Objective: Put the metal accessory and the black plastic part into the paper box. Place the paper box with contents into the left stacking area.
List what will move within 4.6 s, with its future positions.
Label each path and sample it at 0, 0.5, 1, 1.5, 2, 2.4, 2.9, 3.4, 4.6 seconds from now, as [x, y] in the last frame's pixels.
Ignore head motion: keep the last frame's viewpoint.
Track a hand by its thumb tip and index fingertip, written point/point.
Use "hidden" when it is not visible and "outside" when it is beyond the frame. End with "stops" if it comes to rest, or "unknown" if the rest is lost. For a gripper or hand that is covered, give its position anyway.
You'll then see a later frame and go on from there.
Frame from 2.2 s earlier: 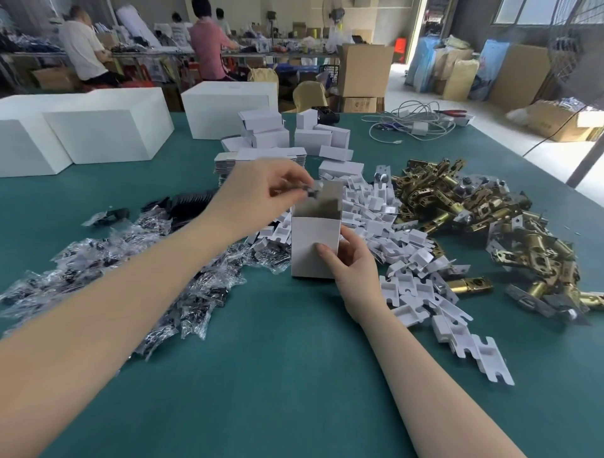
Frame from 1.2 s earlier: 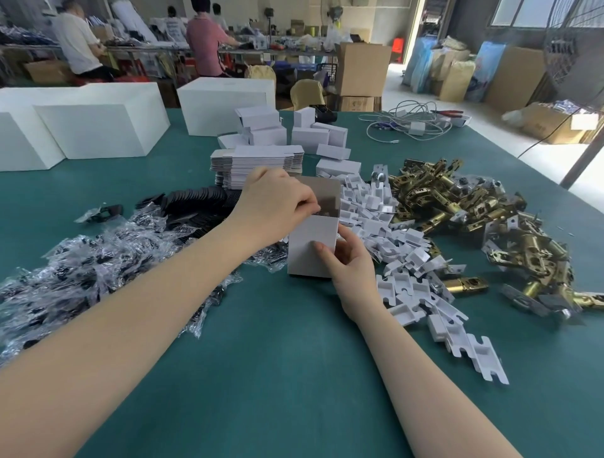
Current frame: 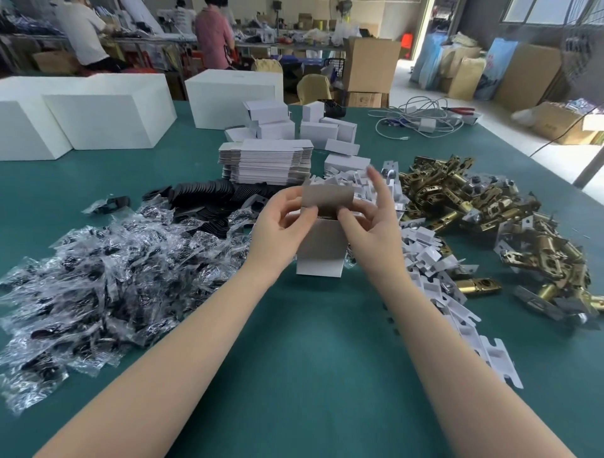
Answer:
white paper box: [322, 240] [320, 245] [321, 246] [321, 246] [320, 245] [250, 122] [205, 161] [204, 160] [204, 166]
left hand: [314, 207]/[313, 187] [314, 219]/[322, 208] [312, 217]/[319, 208] [313, 215]/[317, 204] [324, 230]/[321, 219] [218, 113]/[210, 107] [197, 148]/[185, 154] [199, 146]/[192, 148] [282, 153]/[278, 153]
right hand: [342, 209]/[355, 176] [329, 227]/[328, 215] [331, 219]/[336, 216] [331, 218]/[336, 214] [334, 229]/[333, 213] [331, 246]/[340, 223] [318, 254]/[320, 237] [316, 259]/[317, 244] [315, 261]/[313, 248]

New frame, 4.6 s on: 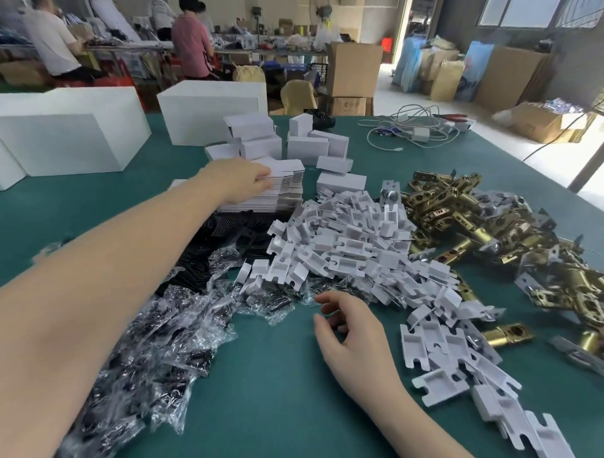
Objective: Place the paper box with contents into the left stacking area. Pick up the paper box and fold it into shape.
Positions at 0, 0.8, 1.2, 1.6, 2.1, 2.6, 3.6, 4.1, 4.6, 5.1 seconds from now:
white paper box: [269, 167] [346, 271] [321, 286] [334, 272] [335, 265] [324, 261] [345, 271] [318, 276] [357, 305] [352, 315]
left hand: [269, 180]/[264, 178] [304, 262]/[316, 255] [290, 271]/[302, 257] [316, 286]/[303, 256] [322, 328]/[320, 256] [314, 290]/[302, 259] [324, 312]/[315, 253] [298, 279]/[282, 258] [344, 315]/[344, 299] [329, 304]/[337, 301]
right hand: [316, 316]/[312, 302] [379, 295]/[394, 262] [359, 300]/[357, 267] [296, 350]/[314, 280] [347, 312]/[358, 269] [327, 321]/[340, 275] [377, 301]/[377, 268] [339, 325]/[330, 283] [373, 286]/[359, 297] [381, 282]/[384, 318]

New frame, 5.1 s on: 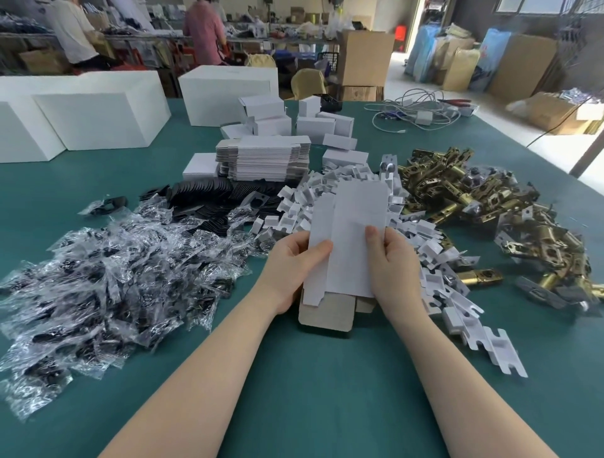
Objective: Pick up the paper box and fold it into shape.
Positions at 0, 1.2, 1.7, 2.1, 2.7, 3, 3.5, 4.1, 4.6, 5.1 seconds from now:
white paper box: [345, 247] [333, 223] [335, 230] [335, 228] [331, 227] [339, 223] [338, 221] [345, 225] [340, 201] [334, 203]
left hand: [328, 243]/[334, 240] [312, 231]/[323, 215] [319, 252]/[322, 231] [326, 244]/[321, 238] [316, 241]/[321, 231] [328, 257]/[335, 240] [330, 237]/[333, 235] [331, 234]/[329, 224] [332, 244]/[334, 221] [328, 254]/[327, 221]
right hand: [370, 224]/[372, 253] [358, 230]/[357, 219] [343, 252]/[352, 228] [351, 241]/[353, 228] [342, 262]/[340, 246] [353, 243]/[349, 244] [354, 232]/[357, 235] [361, 229]/[370, 232] [355, 235]/[365, 216] [351, 243]/[357, 216]

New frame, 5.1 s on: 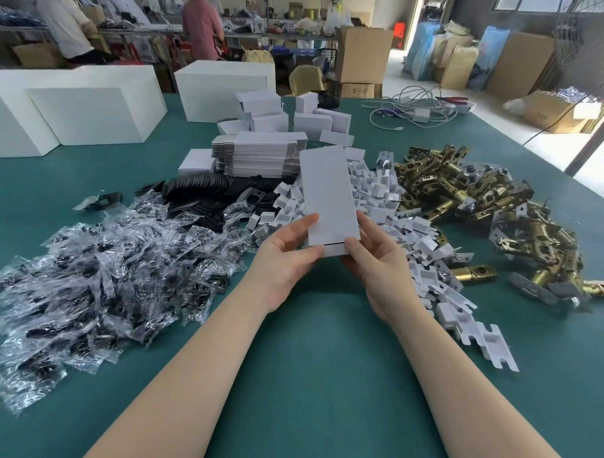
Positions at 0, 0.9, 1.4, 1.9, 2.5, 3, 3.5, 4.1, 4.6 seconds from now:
white paper box: [329, 199] [330, 201] [331, 206] [333, 209] [331, 206] [300, 217] [321, 231] [318, 233] [321, 227]
left hand: [323, 250]/[323, 217] [330, 242]/[327, 217] [333, 235]/[333, 220] [339, 244]/[333, 220] [319, 228]/[325, 218] [326, 232]/[321, 228] [323, 232]/[312, 213] [324, 253]/[312, 230] [322, 250]/[310, 218]
right hand: [346, 240]/[352, 212] [353, 232]/[361, 207] [358, 227]/[362, 212] [361, 226]/[361, 213] [351, 229]/[363, 209] [313, 256]/[318, 232] [327, 249]/[347, 219] [477, 263]/[468, 251] [483, 271]/[490, 258]

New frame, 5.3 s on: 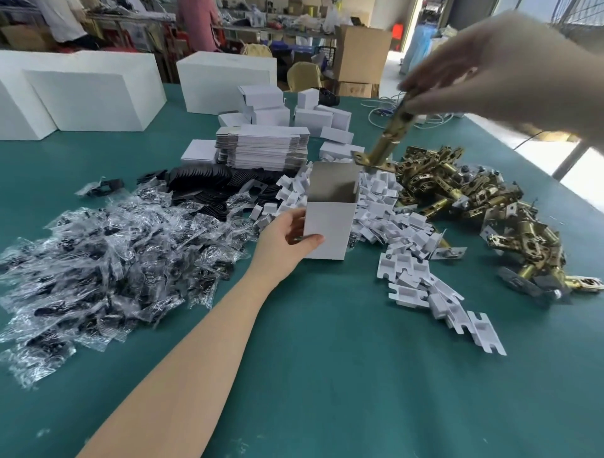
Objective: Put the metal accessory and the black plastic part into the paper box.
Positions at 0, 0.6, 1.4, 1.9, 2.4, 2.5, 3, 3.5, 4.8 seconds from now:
brass door latch: [390, 137] [330, 187] hidden hidden hidden hidden hidden hidden hidden
white plastic strike insert: [387, 266] [387, 266] [387, 266] [385, 269] [371, 147] [354, 162] [345, 188] hidden hidden
left hand: [319, 240]/[308, 214] [317, 240]/[310, 212] [316, 239]/[308, 214] [316, 239]/[310, 213] [317, 239]/[309, 213] [318, 241]/[310, 214] [319, 241]/[309, 215] [315, 240]/[309, 215] [250, 198]/[233, 203]
right hand: [409, 110]/[398, 90] [324, 188]/[312, 175] [388, 189]/[377, 182] [385, 259]/[375, 254] [384, 143]/[383, 141] [361, 141]/[354, 138] [353, 162]/[341, 156] [352, 182]/[369, 161] [325, 246]/[338, 215]

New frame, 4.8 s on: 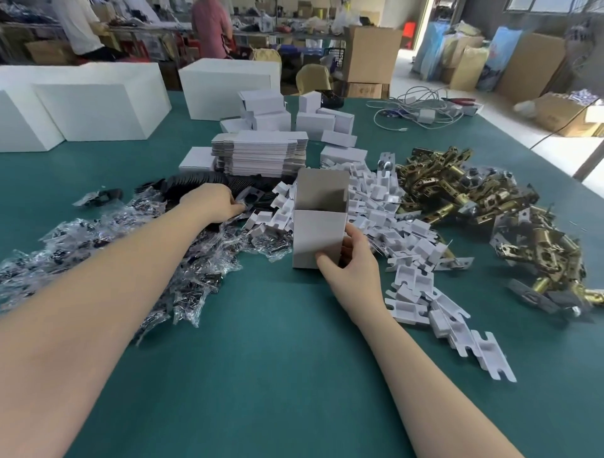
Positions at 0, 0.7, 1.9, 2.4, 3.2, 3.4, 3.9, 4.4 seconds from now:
black strike plate: hidden hidden [253, 172] [331, 182] [334, 199] hidden hidden hidden
left hand: [245, 206]/[229, 211] [255, 195]/[253, 195] [249, 177]/[256, 164] [329, 179]/[336, 169] [325, 189]/[333, 198] [323, 189]/[330, 203] [206, 218]/[200, 219] [209, 245]/[203, 234]
right hand: [319, 256]/[332, 225] [318, 254]/[334, 223] [320, 255]/[333, 224] [319, 255]/[333, 225] [325, 238]/[340, 216] [324, 239]/[336, 222] stops

